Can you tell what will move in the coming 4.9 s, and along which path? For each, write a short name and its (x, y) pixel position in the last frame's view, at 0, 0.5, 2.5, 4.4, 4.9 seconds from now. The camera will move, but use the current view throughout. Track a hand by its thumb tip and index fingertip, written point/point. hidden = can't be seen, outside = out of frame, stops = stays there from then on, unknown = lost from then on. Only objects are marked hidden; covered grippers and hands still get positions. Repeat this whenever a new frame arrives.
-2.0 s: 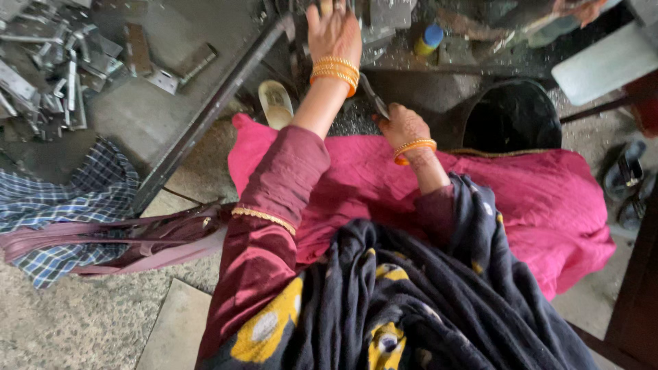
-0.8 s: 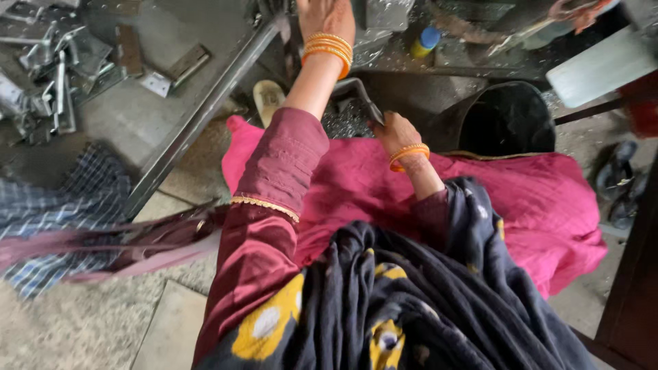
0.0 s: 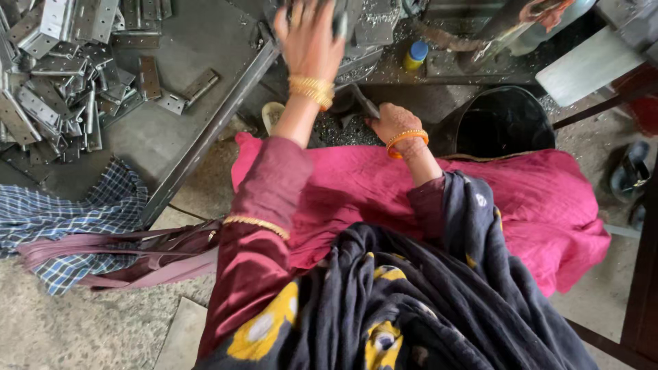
dark steel hinge: (200, 86) (200, 86) (171, 70) hidden hidden
left hand: (340, 33)/(334, 17) (338, 50)/(331, 36) (205, 67)/(203, 59) unknown

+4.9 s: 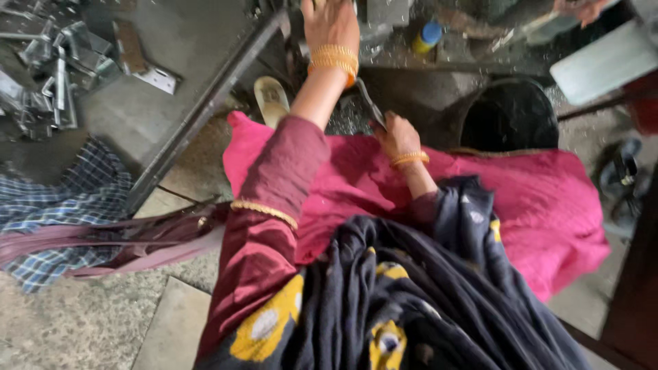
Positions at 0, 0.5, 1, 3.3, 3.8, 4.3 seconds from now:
brownish steel hinge: (130, 46) (130, 46) (130, 46) (130, 46) (130, 46) (202, 60)

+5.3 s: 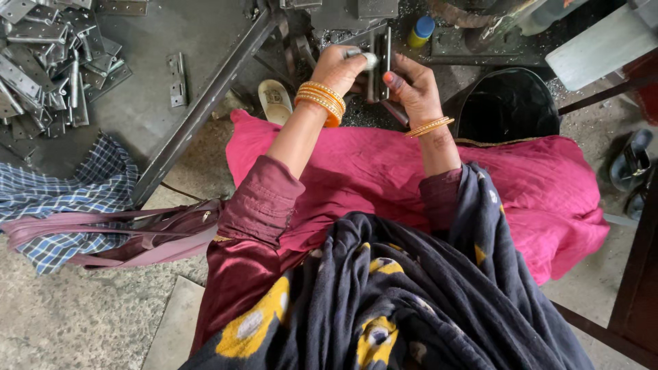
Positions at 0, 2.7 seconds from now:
bent metal lever handle: (385, 103) (364, 71)
left hand: (366, 58)/(369, 62) outside
right hand: (389, 73)/(384, 54) (377, 100)/(391, 96)

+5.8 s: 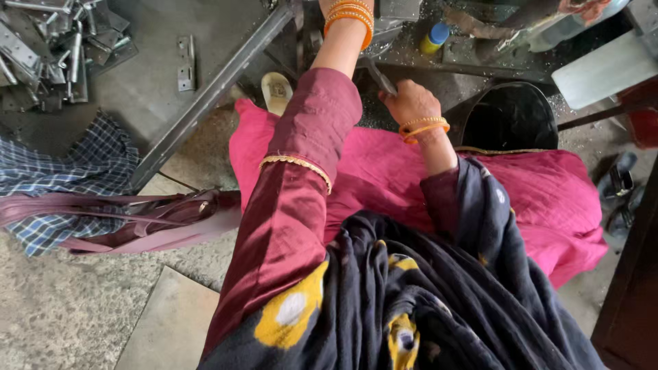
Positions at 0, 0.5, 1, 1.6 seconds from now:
bent metal lever handle: (371, 69) (369, 68) (373, 66) (396, 107)
shiny steel hinge: (186, 63) (186, 63) (282, 62) (398, 62)
left hand: outside/(356, 5) (250, 20)/(250, 26) (232, 17)/(233, 15) (380, 54)/(380, 44)
right hand: (384, 97)/(403, 102) (400, 85)/(405, 77) (399, 77)/(402, 65) (415, 77)/(410, 64)

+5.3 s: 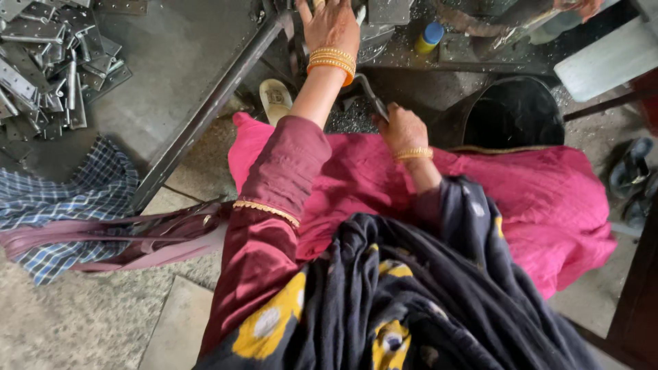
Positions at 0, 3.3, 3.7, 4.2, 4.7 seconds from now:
bent metal lever handle: (364, 83) (348, 46) (364, 64) (362, 70) (361, 72)
steel hinge with bright pin: hidden hidden outside (187, 59) (187, 59)
right hand: (371, 111)/(389, 111) (386, 69)/(405, 53) (393, 106)/(403, 94) (386, 110)/(397, 102) (383, 114)/(393, 104)

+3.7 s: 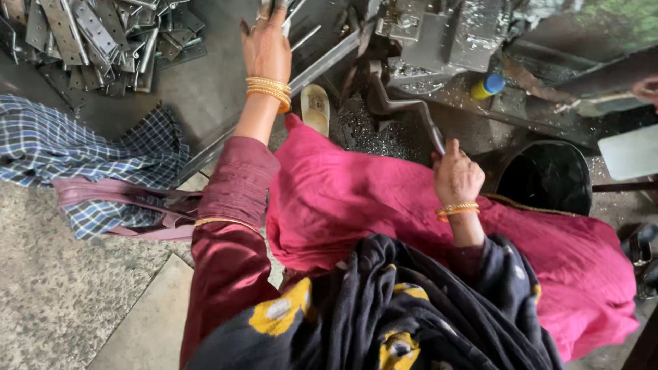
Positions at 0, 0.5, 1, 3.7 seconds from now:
steel hinge with bright pin: (291, 14) (272, 68) stops
left hand: (283, 33)/(288, 1) (339, 0)/(338, 11) (380, 20)/(379, 24) (429, 71)/(422, 45)
right hand: (438, 152)/(451, 144) (431, 154)/(443, 149) (427, 157)/(438, 150) (436, 140)/(453, 130)

